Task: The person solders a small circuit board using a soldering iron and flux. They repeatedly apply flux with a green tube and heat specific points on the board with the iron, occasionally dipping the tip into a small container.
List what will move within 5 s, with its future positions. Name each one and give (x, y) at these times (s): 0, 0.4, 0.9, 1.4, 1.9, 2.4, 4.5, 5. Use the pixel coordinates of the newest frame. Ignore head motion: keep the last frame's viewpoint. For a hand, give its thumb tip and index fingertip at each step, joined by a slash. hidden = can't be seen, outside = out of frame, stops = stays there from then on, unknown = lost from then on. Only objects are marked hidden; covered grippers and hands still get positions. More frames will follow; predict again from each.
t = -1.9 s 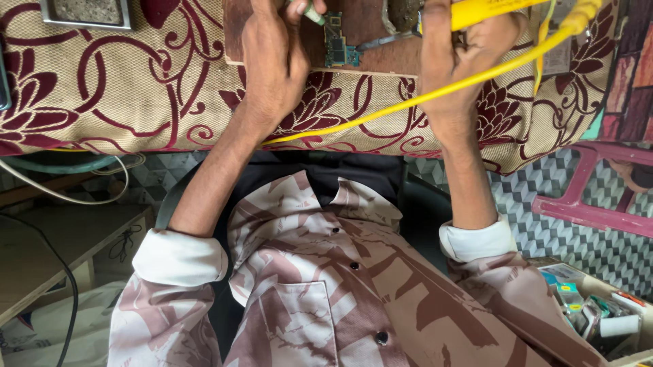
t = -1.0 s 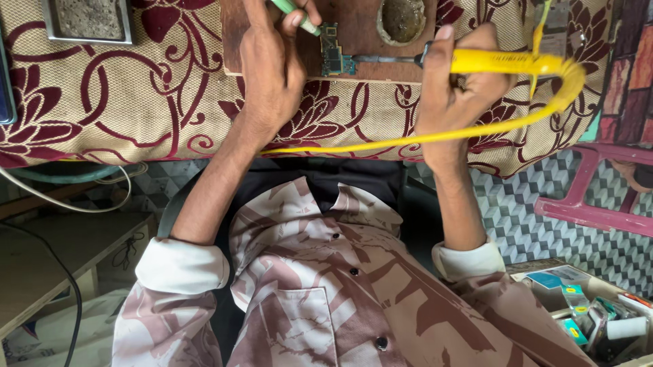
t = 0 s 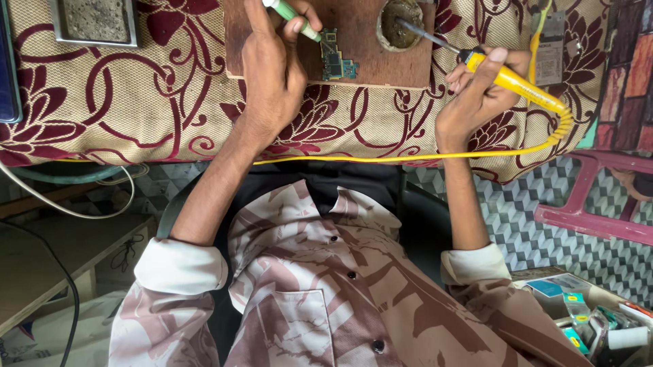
yellow soldering iron: (482, 64) (478, 68) (459, 77) (479, 80) (459, 94) (454, 96) (463, 105) (448, 148)
green and white precision screwdriver: (299, 22) (300, 23) (299, 24) (298, 22) (296, 23) (298, 27) hidden (296, 41)
left hand: (292, 17)/outside (292, 18)/outside (292, 14)/outside (292, 14)/outside (289, 22)/outside (287, 32)/outside unknown
right hand: (498, 54)/(485, 65) (490, 53)/(479, 60) (468, 61)/(462, 64) (494, 77)/(480, 73) (485, 89)/(470, 87) (477, 89)/(460, 87) (484, 107)/(470, 97) (451, 153)/(455, 137)

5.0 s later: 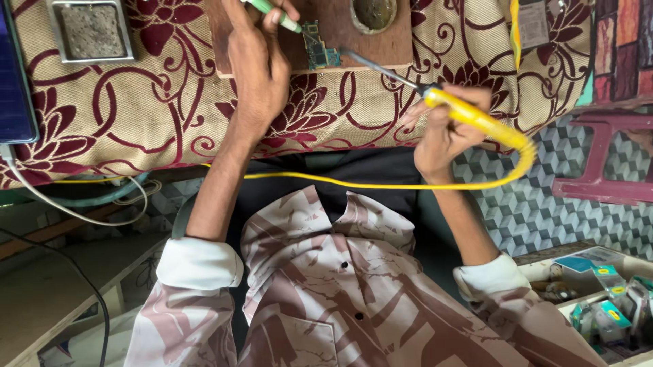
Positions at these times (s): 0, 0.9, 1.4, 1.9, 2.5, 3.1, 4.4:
yellow soldering iron: (441, 100) (436, 72) (436, 59) (418, 29) (363, 67) (427, 95) (477, 69)
green and white precision screwdriver: (279, 16) (284, 18) (285, 21) (281, 24) (270, 38) (265, 27) (251, 30)
small green circuit board: (317, 49) (317, 49) (317, 49) (317, 49) (317, 49) (317, 49) (307, 39)
left hand: (272, 15)/outside (271, 14)/outside (272, 22)/outside (270, 18)/outside (264, 28)/outside (257, 14)/outside (244, 22)/outside
right hand: (444, 102)/(447, 88) (449, 61)/(437, 66) (428, 40)/(429, 54) (393, 26)/(402, 42) (341, 50)/(365, 78) (426, 80)/(434, 87) (489, 65)/(484, 60)

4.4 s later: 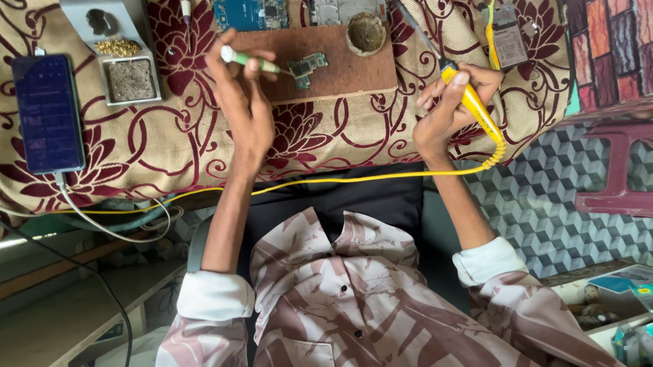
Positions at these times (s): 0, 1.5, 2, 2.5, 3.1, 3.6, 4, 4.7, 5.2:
yellow soldering iron: (455, 81) (430, 63) (434, 57) (439, 52) (400, 73) (411, 84) (415, 75) stops
green and white precision screwdriver: (255, 63) (255, 46) (260, 43) (265, 41) (273, 55) stops
left hand: (249, 58)/(238, 30) (247, 41)/(240, 17) (254, 37)/(243, 11) (259, 42)/(247, 15) (265, 48)/(258, 26) (260, 44)/(253, 22) stops
right hand: (464, 76)/(461, 72) (429, 53)/(426, 49) (432, 46)/(431, 44) (438, 56)/(442, 42) (400, 73)/(400, 62) (416, 74)/(405, 76) (422, 66)/(409, 68) (418, 60)/(404, 69) (421, 60)/(405, 65)

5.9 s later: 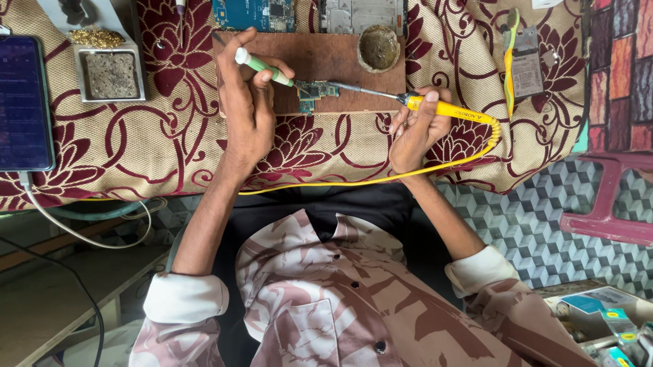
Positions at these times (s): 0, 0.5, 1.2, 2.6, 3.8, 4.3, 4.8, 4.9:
yellow soldering iron: (422, 105) (421, 106) (416, 113) (440, 98) (420, 105) (389, 73) (379, 54) (390, 45)
left hand: (260, 68)/(250, 32) (259, 68)/(251, 34) (257, 73)/(248, 37) (259, 69)/(250, 37) (259, 68)/(251, 42) (259, 72)/(246, 46) (263, 68)/(239, 39) (261, 69)/(241, 41)
right hand: (435, 94)/(418, 98) (431, 96)/(417, 101) (424, 104)/(416, 106) (459, 89)/(441, 92) (430, 94)/(421, 100) (373, 55)/(388, 81) (355, 46)/(388, 51) (364, 42)/(397, 44)

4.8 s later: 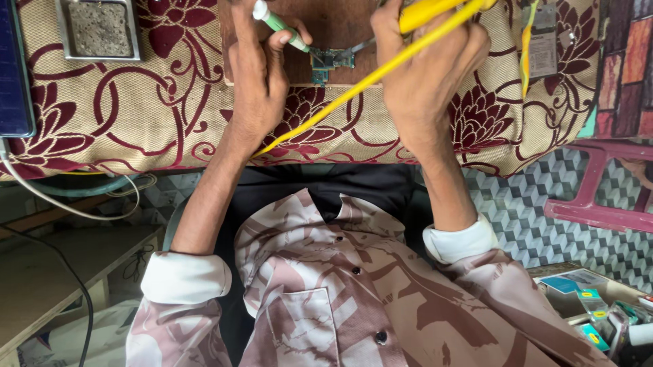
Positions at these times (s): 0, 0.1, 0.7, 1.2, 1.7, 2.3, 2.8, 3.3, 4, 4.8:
yellow soldering iron: (416, 15) (425, 7) (447, 90) (441, 82) (437, 82) (436, 82) (435, 85) (437, 85) (433, 82) (423, 35)
left hand: (279, 28)/outside (278, 29)/outside (275, 29)/outside (277, 28)/outside (276, 30)/outside (276, 29)/outside (274, 29)/outside (276, 30)/outside (281, 26)/outside (278, 38)/(273, 3)
right hand: (389, 4)/(428, 11) (396, 2)/(434, 6) (467, 80)/(449, 80) (463, 72)/(444, 72) (458, 70)/(440, 74) (457, 71)/(440, 74) (456, 75)/(438, 76) (457, 73)/(439, 76) (438, 62)/(437, 81) (395, 24)/(414, 61)

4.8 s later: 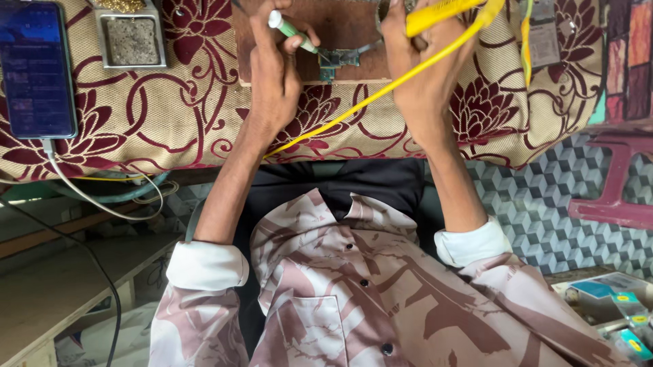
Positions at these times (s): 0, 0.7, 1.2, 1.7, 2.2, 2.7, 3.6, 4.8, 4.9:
yellow soldering iron: (420, 19) (431, 37) (418, 59) (492, 43) (462, 50) (464, 63) (480, 48) (443, 83) (444, 84)
green and white precision screwdriver: (296, 35) (286, 43) (287, 47) (290, 47) (289, 48) (288, 45) (288, 47) (294, 41) (293, 39)
left hand: (287, 35)/(282, 2) (276, 42)/(277, 18) (276, 46)/(277, 21) (277, 47)/(278, 24) (280, 44)/(279, 26) (276, 48)/(277, 29) (278, 43)/(279, 27) (285, 37)/(284, 15) (286, 34)/(285, 11)
right hand: (394, 11)/(414, 45) (402, 20)/(414, 47) (403, 38)/(413, 68) (504, 22)/(498, 42) (463, 32)/(458, 50) (470, 40)/(469, 59) (478, 30)/(472, 45) (451, 72)/(441, 76) (450, 73)/(441, 76)

